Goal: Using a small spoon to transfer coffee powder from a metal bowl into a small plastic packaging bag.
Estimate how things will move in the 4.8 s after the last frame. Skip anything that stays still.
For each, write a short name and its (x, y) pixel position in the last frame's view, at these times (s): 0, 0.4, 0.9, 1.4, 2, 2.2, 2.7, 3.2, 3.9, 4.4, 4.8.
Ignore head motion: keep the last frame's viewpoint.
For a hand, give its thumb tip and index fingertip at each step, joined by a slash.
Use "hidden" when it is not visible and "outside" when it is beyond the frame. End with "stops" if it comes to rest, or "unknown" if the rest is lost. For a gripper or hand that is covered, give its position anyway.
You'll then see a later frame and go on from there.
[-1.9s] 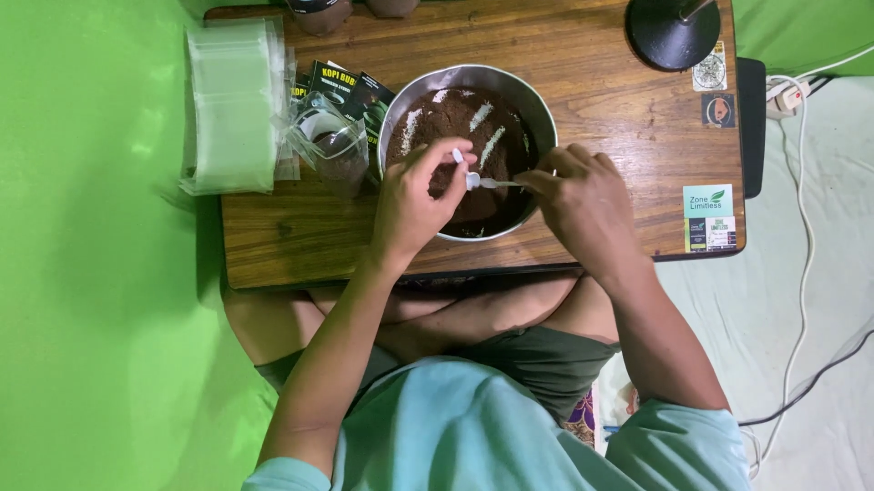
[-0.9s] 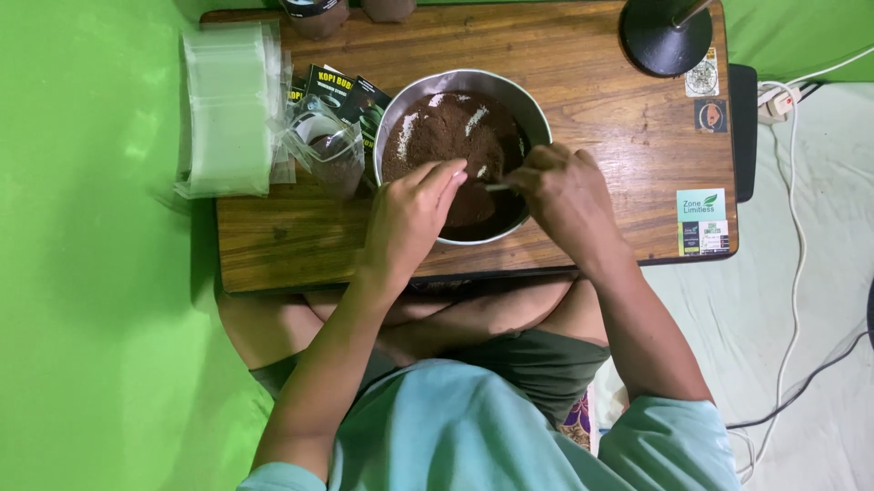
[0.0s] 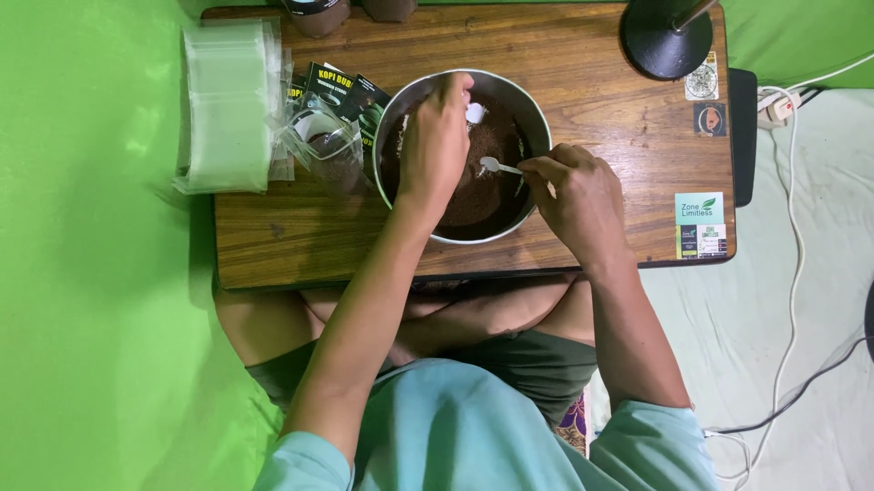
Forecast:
small white plastic spoon: (503, 168) (501, 170) (506, 169) (483, 164) (474, 164) (469, 164) (481, 158) (477, 147) (481, 117) (410, 132) (359, 161)
small white plastic spoon: (471, 109) (496, 123) stops
clear coffee pouch with black label: (328, 151) (328, 151) (328, 151) (328, 151) (324, 145) (327, 143) (333, 151) (357, 153) (363, 157) (376, 163) (369, 162)
left hand: (454, 102)/(461, 77) (480, 115)/(485, 87) (494, 157)/(502, 147) (367, 179)/(243, 123) (363, 150)/(312, 129) (380, 151)/(294, 122) (380, 159)/(341, 130) (384, 173)/(355, 123) (387, 166)/(360, 139) stops
right hand: (535, 174)/(526, 163) (534, 177)/(524, 168) (528, 177)/(523, 172) (508, 178)/(500, 172) (499, 180)/(490, 173) (499, 179)/(495, 173) (509, 149)/(505, 147) (504, 139)/(497, 140) (522, 98)/(512, 103) (451, 114)/(436, 113) (378, 141)/(372, 155)

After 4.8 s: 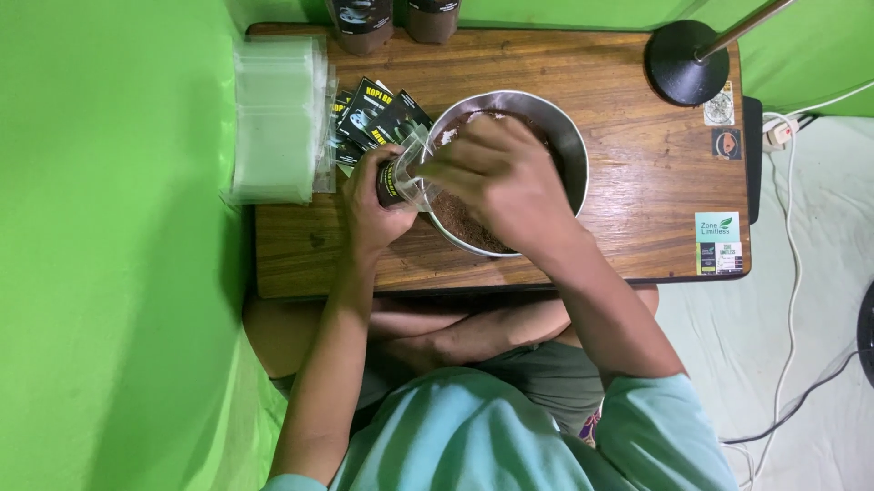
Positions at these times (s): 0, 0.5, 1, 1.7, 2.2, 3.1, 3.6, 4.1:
small white plastic spoon: (414, 179) (470, 164) (515, 153) (519, 158) (435, 161) (444, 150) (450, 144) (501, 163)
right hand: (434, 160)/(426, 173) (425, 146)/(446, 157) (552, 145)/(541, 143) (551, 149)/(542, 146) (490, 148)/(466, 152) (432, 156)/(426, 161) (521, 118)/(484, 131) (535, 162)/(522, 158)

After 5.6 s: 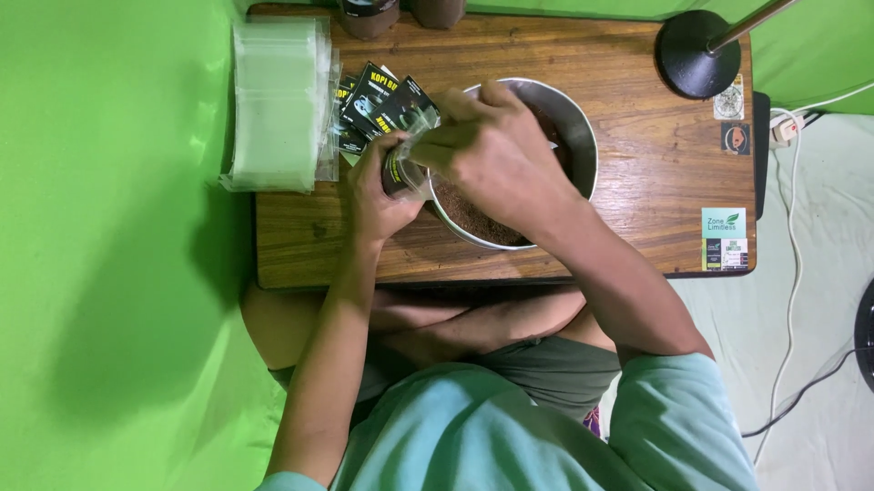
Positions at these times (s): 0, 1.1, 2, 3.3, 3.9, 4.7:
small white plastic spoon: hidden (507, 154) (478, 125) (495, 133) (503, 155) (507, 135)
clear coffee pouch with black label: (406, 164) (412, 161) (415, 157) (433, 160) stops
left hand: (434, 164)/(408, 136) (427, 172)/(410, 142) (420, 193)/(407, 125) (449, 190)/(415, 140) stops
right hand: (438, 131)/(435, 147) (536, 146)/(525, 144) (533, 113)/(515, 112) (549, 124)/(528, 122) (531, 150)/(522, 146) (553, 121)/(543, 122)

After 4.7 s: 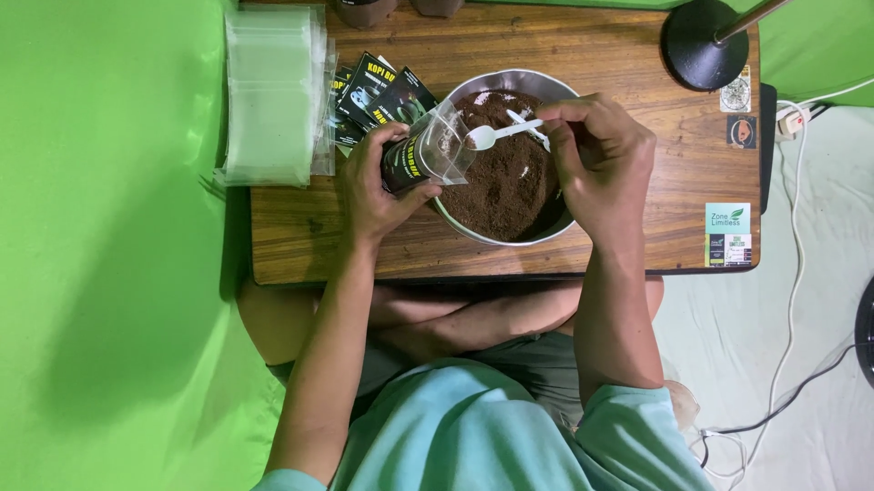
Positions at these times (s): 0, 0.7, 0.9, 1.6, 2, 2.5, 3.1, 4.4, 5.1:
small white plastic spoon: (507, 131) (512, 142) (499, 159) (486, 137) (485, 136) (519, 119) (506, 134) (515, 118) (496, 131)
clear coffee pouch with black label: (425, 153) (426, 152) (425, 153) (421, 153) (422, 152) (424, 153) (378, 146) (426, 140) (427, 152)
left hand: (444, 184)/(405, 134) (446, 186)/(406, 132) (444, 185)/(406, 133) (441, 187)/(406, 131) (442, 186)/(404, 132) (445, 187)/(406, 133) (391, 176)/(384, 128) (422, 160)/(401, 117) (433, 166)/(408, 122)
right hand: (556, 116)/(544, 118) (548, 133)/(533, 132) (528, 154)/(516, 150) (530, 129)/(516, 117) (539, 128)/(517, 127) (576, 115)/(557, 110) (544, 134)/(529, 127) (558, 114)/(555, 100) (544, 121)/(537, 115)

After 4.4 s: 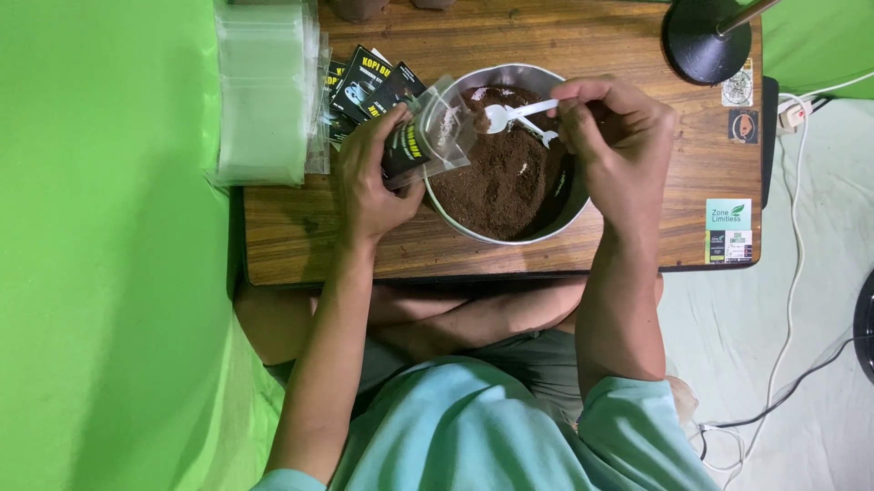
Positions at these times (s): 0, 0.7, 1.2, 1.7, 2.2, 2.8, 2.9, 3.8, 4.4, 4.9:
small white plastic spoon: (518, 112) (498, 126) (470, 146) (542, 111) (504, 147) (477, 129) (497, 113) (523, 134) (484, 121) (511, 130)
right hand: (562, 108)/(559, 95) (547, 116)/(540, 110) (532, 131)/(500, 146) (597, 97)/(576, 101) (542, 144)/(527, 139) (539, 121)/(514, 122) (562, 109)/(538, 115) (567, 126)/(554, 119) (537, 114)/(523, 98) (555, 119)/(539, 115)

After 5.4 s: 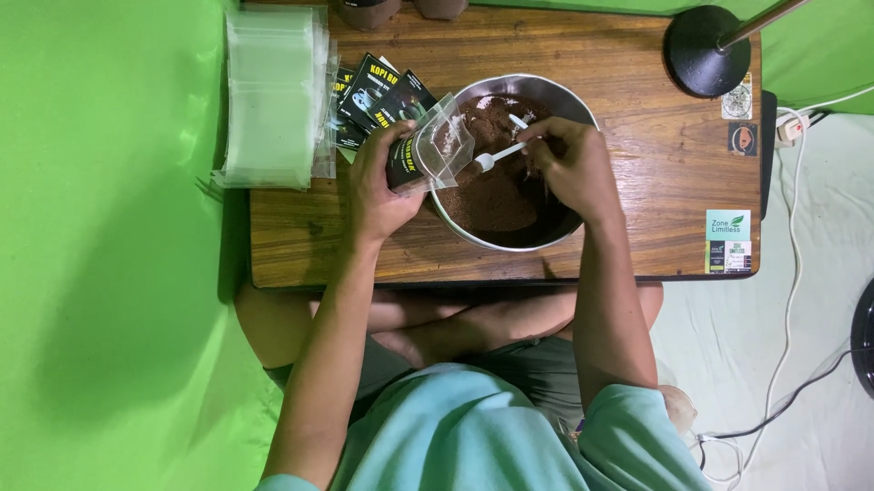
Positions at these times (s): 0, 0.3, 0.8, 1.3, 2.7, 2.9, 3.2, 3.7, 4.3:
small white plastic spoon: (501, 154) (523, 129) (491, 133) (499, 128) (490, 131) (470, 134) (498, 149) (506, 153) (480, 132)
right hand: (538, 150)/(520, 147) (566, 124)/(559, 112) (551, 123)/(527, 119) (561, 122)/(534, 121) (550, 123)/(529, 118) (537, 132)/(510, 129) (540, 142)/(523, 137) (541, 149)/(524, 141) (524, 120)/(513, 112)

